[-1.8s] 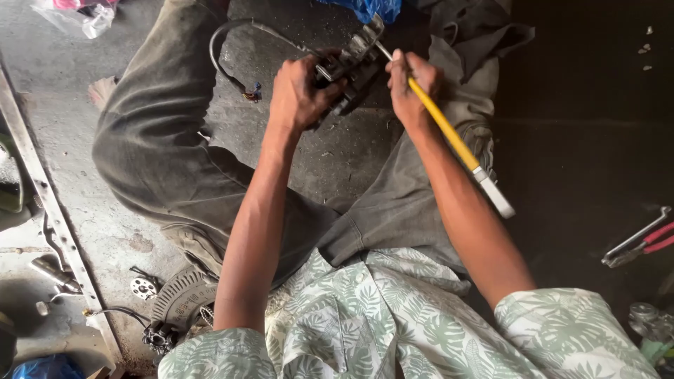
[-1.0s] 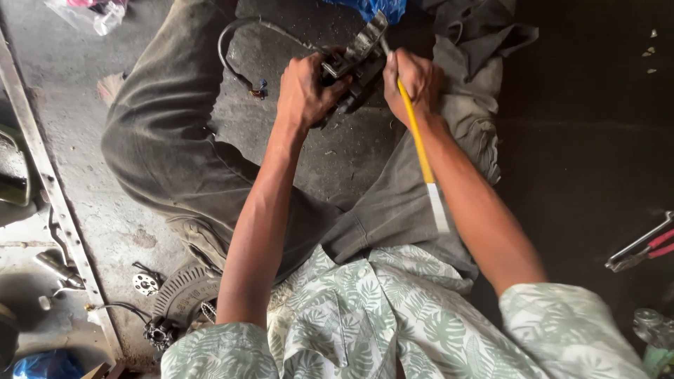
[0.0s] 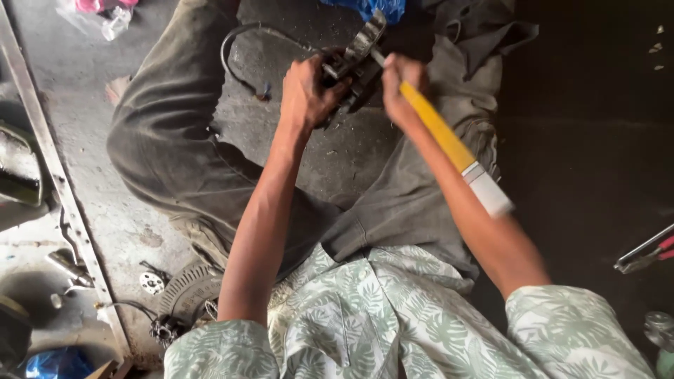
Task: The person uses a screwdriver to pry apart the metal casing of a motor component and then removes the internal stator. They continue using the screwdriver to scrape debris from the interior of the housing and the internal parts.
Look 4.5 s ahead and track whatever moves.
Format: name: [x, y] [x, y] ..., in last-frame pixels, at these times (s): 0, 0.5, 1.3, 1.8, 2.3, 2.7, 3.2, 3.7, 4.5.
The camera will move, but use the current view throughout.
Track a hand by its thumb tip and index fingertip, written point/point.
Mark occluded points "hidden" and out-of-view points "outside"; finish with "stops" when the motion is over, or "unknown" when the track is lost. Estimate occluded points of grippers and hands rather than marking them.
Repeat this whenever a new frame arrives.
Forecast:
black metal motor casing with cable: [352, 72] [350, 72] [344, 80] [314, 86] [298, 85] [297, 85] [300, 84] [300, 87] [305, 83]
long yellow-handled screwdriver: [438, 127] [466, 114] [506, 107] [443, 124] [437, 143] [415, 146] [393, 161] [394, 158] [409, 149]
left hand: [345, 80]/[338, 50] [344, 82]/[339, 51] [337, 90]/[339, 60] [304, 81]/[265, 44] [258, 41]/[240, 38] [252, 39]/[241, 32] [252, 43]/[245, 41] [254, 47]/[238, 44] [260, 47]/[259, 48]
right hand: [388, 63]/[389, 74] [388, 70]/[395, 92] [442, 49]/[433, 81] [387, 57]/[374, 74] [368, 85]/[364, 104] [353, 79]/[353, 97] [347, 85]/[355, 106] [346, 83]/[363, 101] [360, 72]/[373, 95]

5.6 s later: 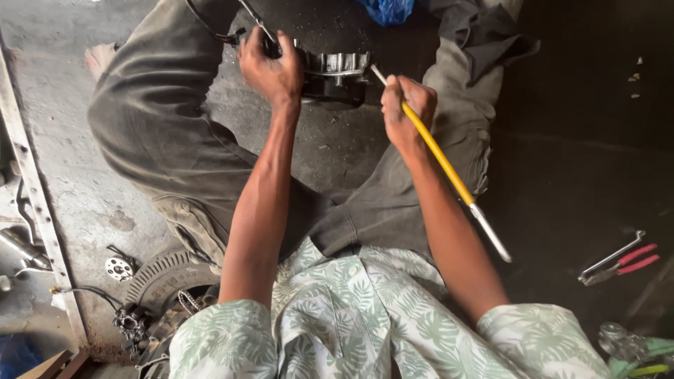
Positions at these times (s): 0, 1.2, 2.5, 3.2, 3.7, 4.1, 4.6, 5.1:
black metal motor casing with cable: [320, 74] [318, 61] [314, 65] [317, 65] [320, 62] [303, 57] stops
long yellow-handled screwdriver: [438, 156] [417, 167] [419, 128] [432, 120] [416, 125] [422, 139] [402, 157] [338, 143]
left hand: [279, 34]/[262, 26] [277, 28]/[263, 23] [271, 9]/[261, 21] [280, 7]/[270, 11] [283, 11]/[266, 5] [243, 7]/[244, 23] [237, 9]/[237, 27] [238, 11]/[237, 21]
right hand: [393, 77]/[389, 103] [363, 100]/[363, 113] [351, 69]/[358, 77] [354, 64]/[360, 78] [344, 75]/[356, 96] [367, 83]/[383, 100] [352, 90]/[365, 101] [323, 114]/[320, 117]

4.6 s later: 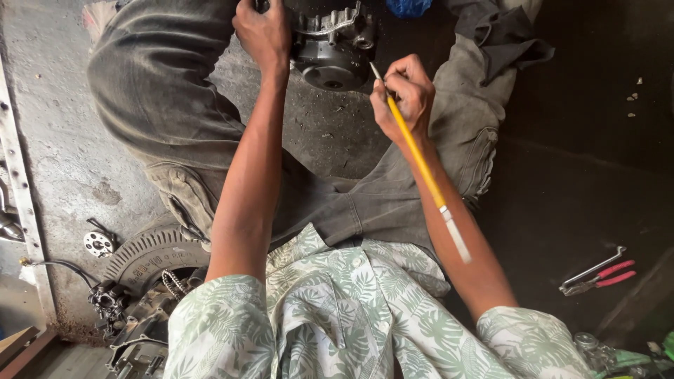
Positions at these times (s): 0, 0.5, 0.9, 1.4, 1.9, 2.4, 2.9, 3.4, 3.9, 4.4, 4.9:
long yellow-handled screwdriver: [417, 156] [354, 134] [383, 125] [405, 142] [406, 143] [417, 126] [415, 111] [412, 114] stops
left hand: outside/[264, 4] outside outside/[260, 2] [296, 8]/outside [331, 17]/[343, 4] [331, 4]/[330, 9] [335, 3]/[333, 6] outside/[332, 21] outside/[334, 19] outside/[334, 26] outside/[335, 18]
right hand: [377, 83]/[388, 96] [344, 103]/[339, 107] [372, 128]/[370, 85] [393, 139]/[392, 106] [399, 140]/[396, 108] [403, 127]/[390, 94] [404, 101]/[402, 84] [404, 108]/[401, 87] [407, 106]/[403, 86] [400, 102]/[397, 79] [406, 105]/[403, 84]

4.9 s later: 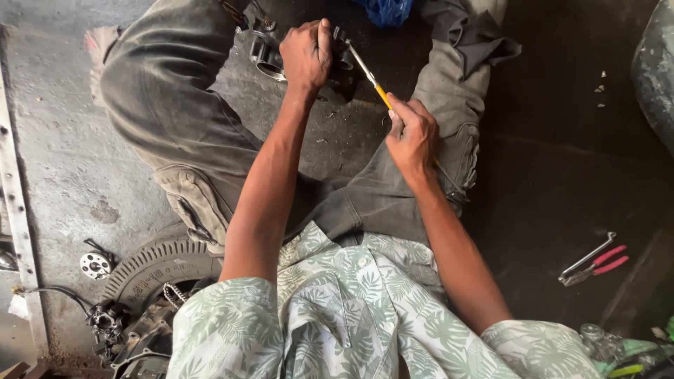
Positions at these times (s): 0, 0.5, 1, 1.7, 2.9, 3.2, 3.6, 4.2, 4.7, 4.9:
long yellow-handled screwdriver: [404, 122] [406, 124] [404, 124] [413, 113] [415, 99] [414, 101] [414, 97] [401, 129] [419, 109] [425, 119]
left hand: [325, 18]/[323, 38] [327, 19]/[319, 48] [323, 23]/[320, 43] [325, 21]/[320, 45] [324, 24]/[320, 45] [324, 28]/[315, 53] [325, 30]/[316, 54] [322, 32]/[315, 62] [329, 33]/[327, 48] [328, 32]/[323, 53]
right hand: [395, 112]/[391, 92] [394, 111]/[390, 91] [390, 114]/[387, 94] [399, 99]/[392, 85] [396, 92]/[389, 86] [392, 92]/[389, 83] [397, 87]/[390, 85] [380, 103]/[381, 102] [399, 86]/[394, 84] [397, 108]/[400, 99]

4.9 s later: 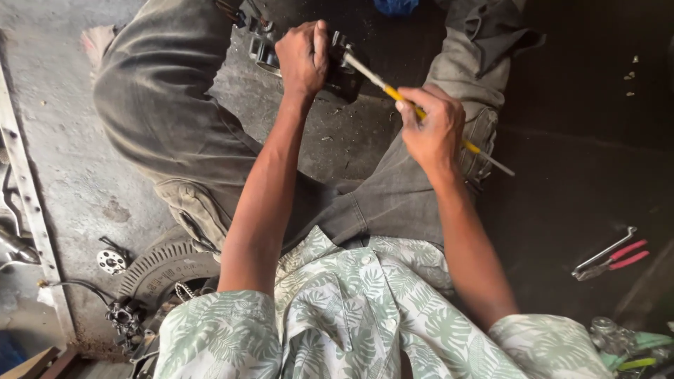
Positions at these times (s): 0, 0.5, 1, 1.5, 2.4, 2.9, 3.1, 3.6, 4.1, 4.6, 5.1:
black metal motor casing with cable: [312, 60] [310, 62] [312, 61] [312, 59] [316, 56] [315, 60] [313, 62] [317, 61] [318, 59] [337, 80] [331, 85]
long yellow-handled screwdriver: [428, 116] [425, 120] [425, 119] [436, 113] [432, 123] [463, 127] [434, 126] [418, 134] [433, 138] [453, 118] [443, 102]
left hand: [321, 20]/[318, 43] [324, 23]/[322, 46] [327, 25]/[326, 44] [328, 24]/[324, 48] [334, 24]/[333, 42] [331, 24]/[329, 42] [331, 21]/[328, 40] [334, 22]/[334, 36] [332, 54]/[320, 27] [349, 55]/[327, 58] [327, 47]/[319, 49]
right hand: [398, 104]/[401, 95] [390, 101]/[387, 93] [395, 91]/[386, 73] [405, 87]/[382, 67] [404, 93]/[389, 74] [415, 115]/[408, 104] [396, 110]/[394, 100] [386, 109]/[384, 106] [399, 110]/[401, 106] [408, 97]/[409, 95] [401, 85]/[399, 88]

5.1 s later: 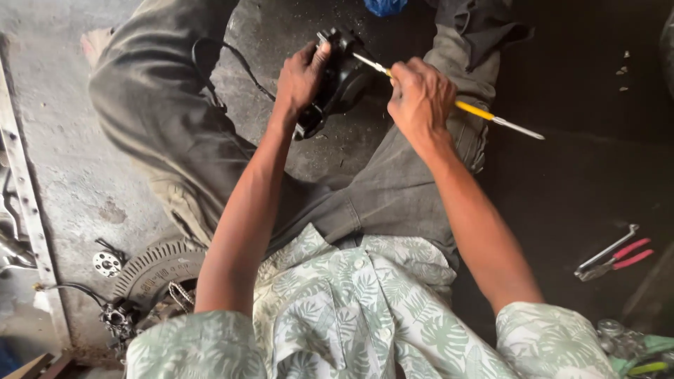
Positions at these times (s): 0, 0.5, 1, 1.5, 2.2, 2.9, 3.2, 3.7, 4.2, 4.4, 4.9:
long yellow-handled screwdriver: [442, 96] [441, 88] [442, 84] [444, 86] [434, 103] [437, 96] [427, 100] [431, 110] [436, 109] [443, 106] [441, 106]
left hand: [327, 43]/[319, 46] [327, 37]/[320, 36] [329, 38]/[328, 38] [334, 38]/[334, 45] [340, 40]/[328, 39] [339, 42]/[332, 42] [347, 41]/[342, 51] [344, 40]/[334, 42] [348, 43]/[334, 43] [346, 43]/[340, 50] [343, 41]/[340, 47]
right hand: [401, 80]/[399, 83] [387, 74]/[385, 74] [388, 75]/[385, 71] [395, 79]/[388, 65] [381, 84]/[380, 82] [380, 78]/[382, 79] [376, 76]/[381, 82] [377, 81]/[386, 85] [375, 86]/[381, 88] [382, 82]/[392, 85] [381, 84]/[388, 87]

